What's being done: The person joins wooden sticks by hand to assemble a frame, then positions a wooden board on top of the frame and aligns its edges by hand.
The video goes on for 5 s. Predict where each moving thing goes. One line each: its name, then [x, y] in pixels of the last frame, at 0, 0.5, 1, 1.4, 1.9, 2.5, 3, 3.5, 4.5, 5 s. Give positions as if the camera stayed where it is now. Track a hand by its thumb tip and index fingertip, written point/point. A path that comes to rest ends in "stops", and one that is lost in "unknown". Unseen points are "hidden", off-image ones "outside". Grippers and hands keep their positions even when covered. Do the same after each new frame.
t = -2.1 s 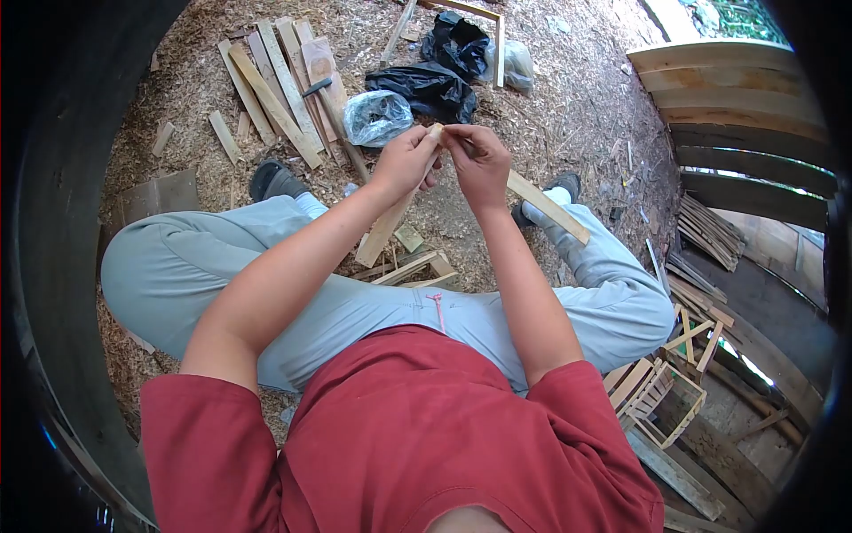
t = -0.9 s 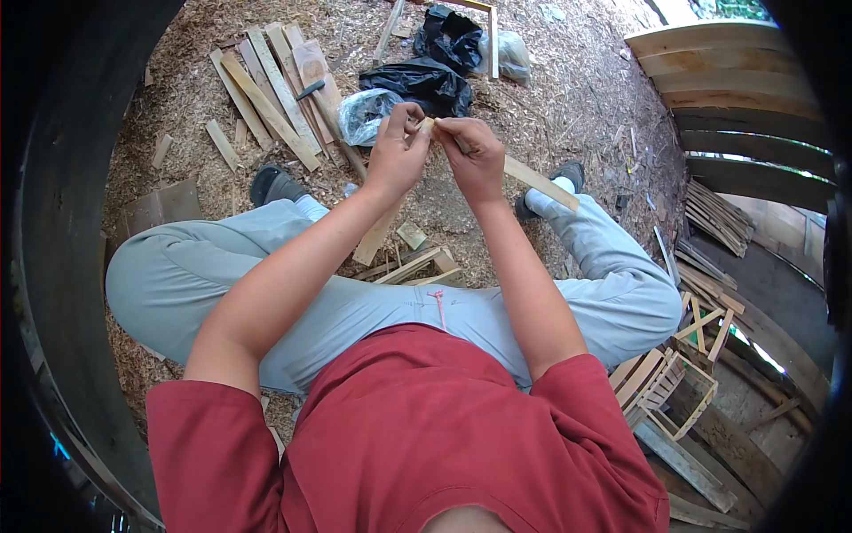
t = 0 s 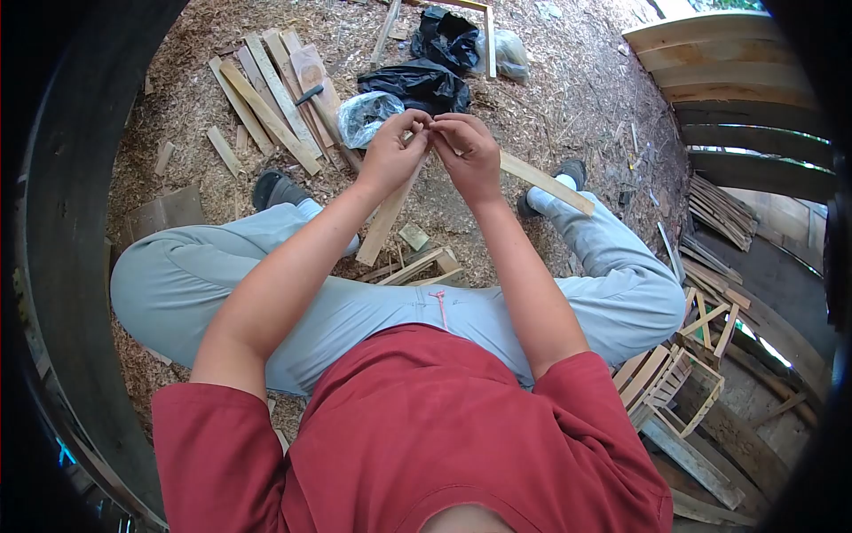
long pale wooden stick: [516, 167] [527, 173] [542, 189] [558, 209] [520, 193] [474, 194] [466, 165] hidden hidden hidden
U-shaped wooden stick frame: [390, 211] [397, 206] [404, 208] [443, 207] [486, 215] stops
left hand: [425, 133]/[428, 125] [436, 138]/[439, 122] [462, 153]/[464, 135] [489, 160]/[494, 147] [513, 140]/[503, 147] [521, 133]/[502, 142] [531, 105]/[525, 99] unknown
right hand: [434, 135]/[436, 125] [452, 138]/[456, 130] [481, 148]/[485, 144] [528, 146]/[528, 147] [553, 141]/[554, 139] [556, 151]/[568, 150] [562, 136]/[573, 135] [74, 124]/[83, 94] unknown

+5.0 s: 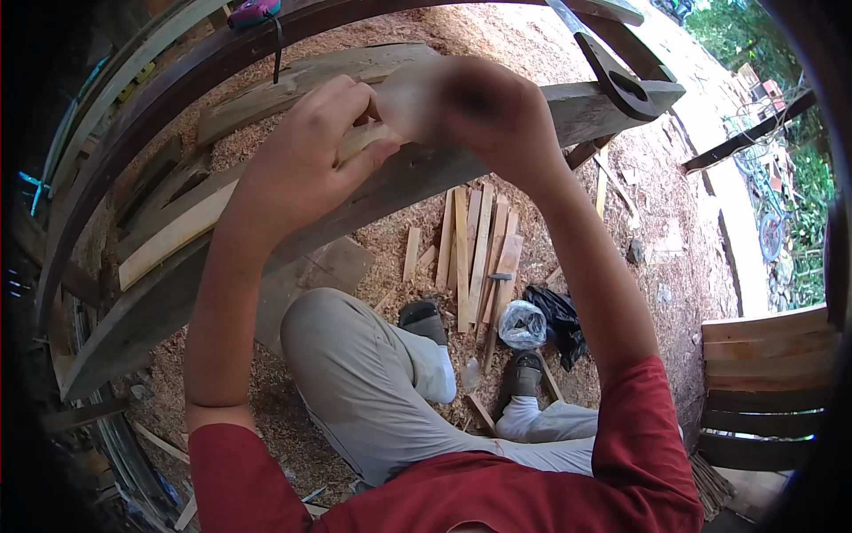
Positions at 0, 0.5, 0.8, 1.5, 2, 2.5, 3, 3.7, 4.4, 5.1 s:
long pale wooden stick: [240, 189] [244, 187] [251, 184] [486, 303] [563, 306] [489, 293] [459, 306] [515, 297] [504, 303] [504, 303]
gray-brown wooden board: [309, 282] [309, 282] [309, 282] [309, 282] [309, 282] [309, 282] [309, 282] [309, 282] [309, 282] [319, 298]
left hand: [392, 145]/[378, 116] [389, 145]/[382, 109] [390, 143]/[379, 114] [668, 405]/[710, 369] [662, 364]/[670, 348] [556, 331]/[562, 324] [527, 317]/[535, 308] [560, 311]/[568, 305] [372, 319]/[376, 312] [364, 309]/[357, 302]
right hand: [434, 110]/[431, 99] [439, 119]/[442, 109] [438, 117]/[442, 108] [702, 397]/[708, 378] [683, 362]/[679, 353] [561, 334]/[561, 334] [553, 325]/[552, 326] [605, 311]/[605, 308] [419, 285]/[417, 281] [374, 276]/[378, 273]

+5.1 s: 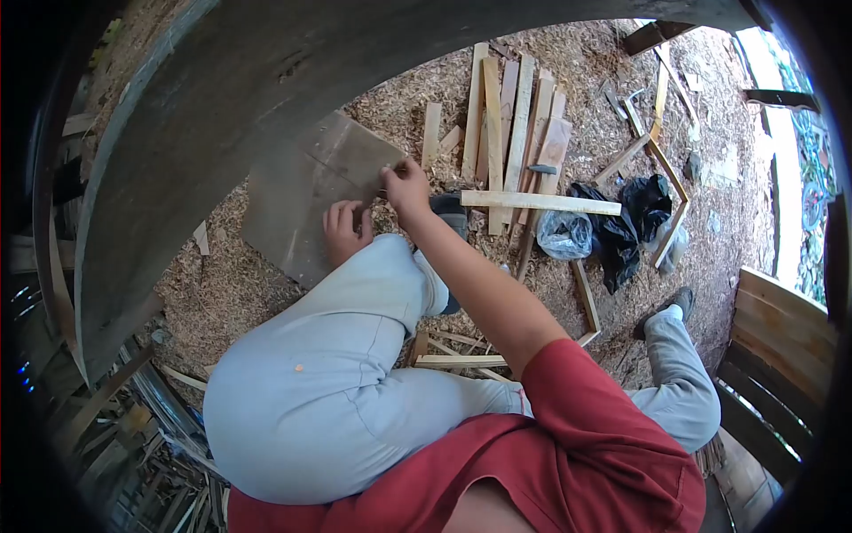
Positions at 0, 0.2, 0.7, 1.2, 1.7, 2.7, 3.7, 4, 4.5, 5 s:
U-shaped wooden stick frame: [570, 349] [570, 349] [570, 349] [570, 349] [570, 349] [670, 364] [641, 343] [661, 355] [647, 375] [650, 372]
gray-brown wooden board: [324, 197] [390, 172] [685, 203] [683, 300] [669, 310] [646, 301] [647, 280] [715, 304] [679, 327] [675, 332]
left hand: [368, 211]/[359, 203] [421, 226]/[408, 196] [572, 176]/[594, 166] [635, 261]/[673, 255] [658, 307]/[668, 306] [623, 301]/[638, 307] [633, 288]/[638, 270] [655, 293]/[677, 285] [629, 295]/[653, 313] [631, 302]/[653, 318]
right hand: [381, 168]/[386, 164] [468, 172]/[471, 167] [700, 268]/[716, 257] [672, 316]/[677, 304] [615, 336]/[620, 339] [668, 360]/[675, 355] [637, 340]/[645, 332] [658, 353]/[661, 343] [674, 363]/[667, 348] [674, 356]/[673, 347]

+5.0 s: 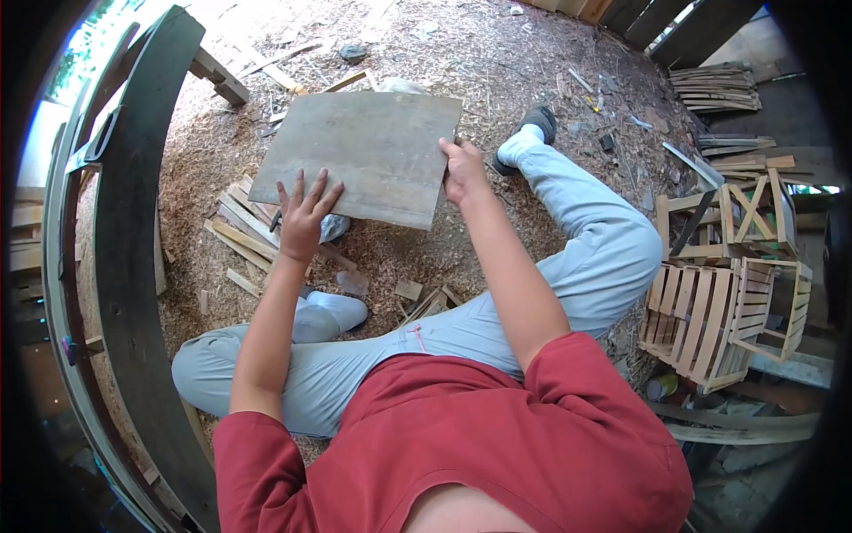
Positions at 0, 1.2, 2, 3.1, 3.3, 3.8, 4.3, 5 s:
U-shaped wooden stick frame: [446, 173] [448, 181] [440, 190] [444, 206] [441, 209] [438, 184] [426, 176] [400, 174]
gray-brown wooden board: [363, 155] [377, 140] [363, 127] [375, 149] [375, 154] [393, 118] [398, 108] [378, 109]
left hand: [319, 205]/[342, 182] [378, 188]/[356, 170] [380, 181]/[352, 164] [380, 209]/[362, 193] [377, 214]/[362, 198] [374, 169]/[363, 159] [374, 173]/[378, 167] [338, 173]/[349, 169]
right hand: [440, 137]/[437, 134] [447, 135]/[448, 136] [438, 144]/[438, 140] [453, 140]/[446, 143] [446, 147]/[441, 148] [462, 133]/[460, 131] [455, 139]/[458, 136] [494, 127]/[485, 134]

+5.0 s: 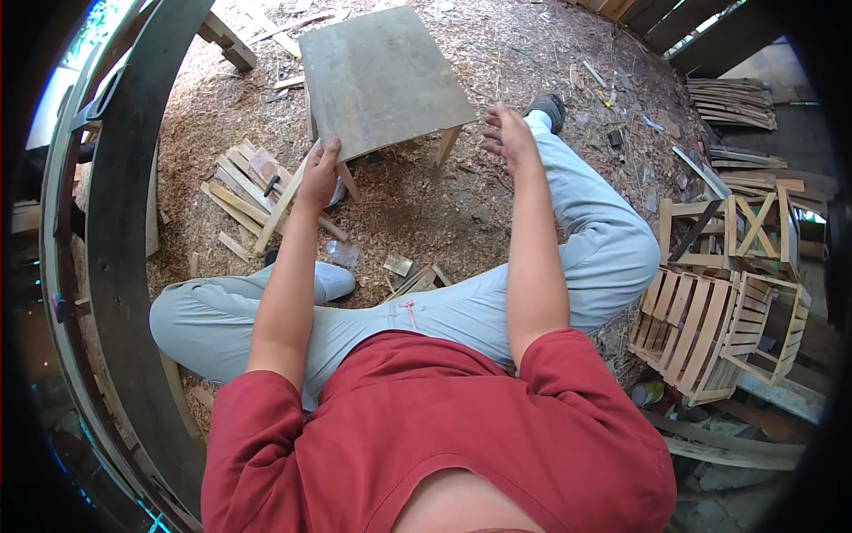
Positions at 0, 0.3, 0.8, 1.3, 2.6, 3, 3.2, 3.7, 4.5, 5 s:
U-shaped wooden stick frame: [397, 144] [395, 145] [388, 158] stops
gray-brown wooden board: [381, 77] [377, 82] [371, 91] stops
left hand: [334, 139]/[346, 135] [333, 145]/[343, 143] [329, 156]/[337, 160] [325, 162]/[331, 160] [326, 165]/[326, 169] [317, 156]/[325, 166] [317, 158]/[324, 168] stops
right hand: [498, 104]/[488, 111] [465, 121]/[458, 121] [451, 130]/[444, 132] [448, 134]/[445, 141] [449, 133]/[445, 133] [446, 129]/[443, 133] [448, 126]/[444, 129] [448, 122]/[443, 125] [439, 129]/[438, 125] [441, 132]/[436, 132]

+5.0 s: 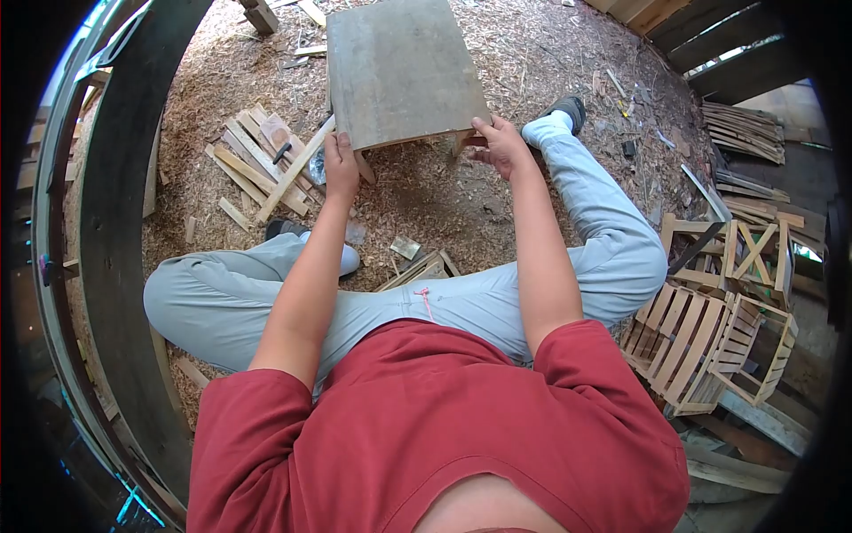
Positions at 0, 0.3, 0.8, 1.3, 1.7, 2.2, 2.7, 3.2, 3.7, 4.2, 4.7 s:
U-shaped wooden stick frame: [413, 139] [412, 140] [414, 142] [412, 140] [411, 140] [411, 137] [411, 137] [409, 136] [411, 132] [385, 95] [408, 107]
gray-brown wooden board: [403, 69] [404, 70] [405, 72] [407, 70] [404, 70] [405, 68] [404, 68] [401, 69] [408, 85] [480, 61] [471, 35]
left hand: [343, 134]/[347, 142] [344, 135]/[348, 143] [347, 138]/[345, 149] [346, 135]/[351, 144] [346, 139]/[350, 143] [346, 138]/[350, 139] [346, 139]/[349, 138] [344, 140]/[348, 137] [356, 135]/[354, 131] [346, 115]/[347, 114] [347, 114]/[358, 111]
right hand: [473, 119]/[467, 118] [473, 121]/[467, 120] [475, 122]/[468, 121] [475, 120]/[467, 117] [475, 119]/[467, 118] [474, 118]/[466, 117] [474, 117]/[466, 116] [473, 116]/[465, 113] [483, 111]/[474, 109] [549, 111]/[542, 102] [535, 99]/[529, 89]

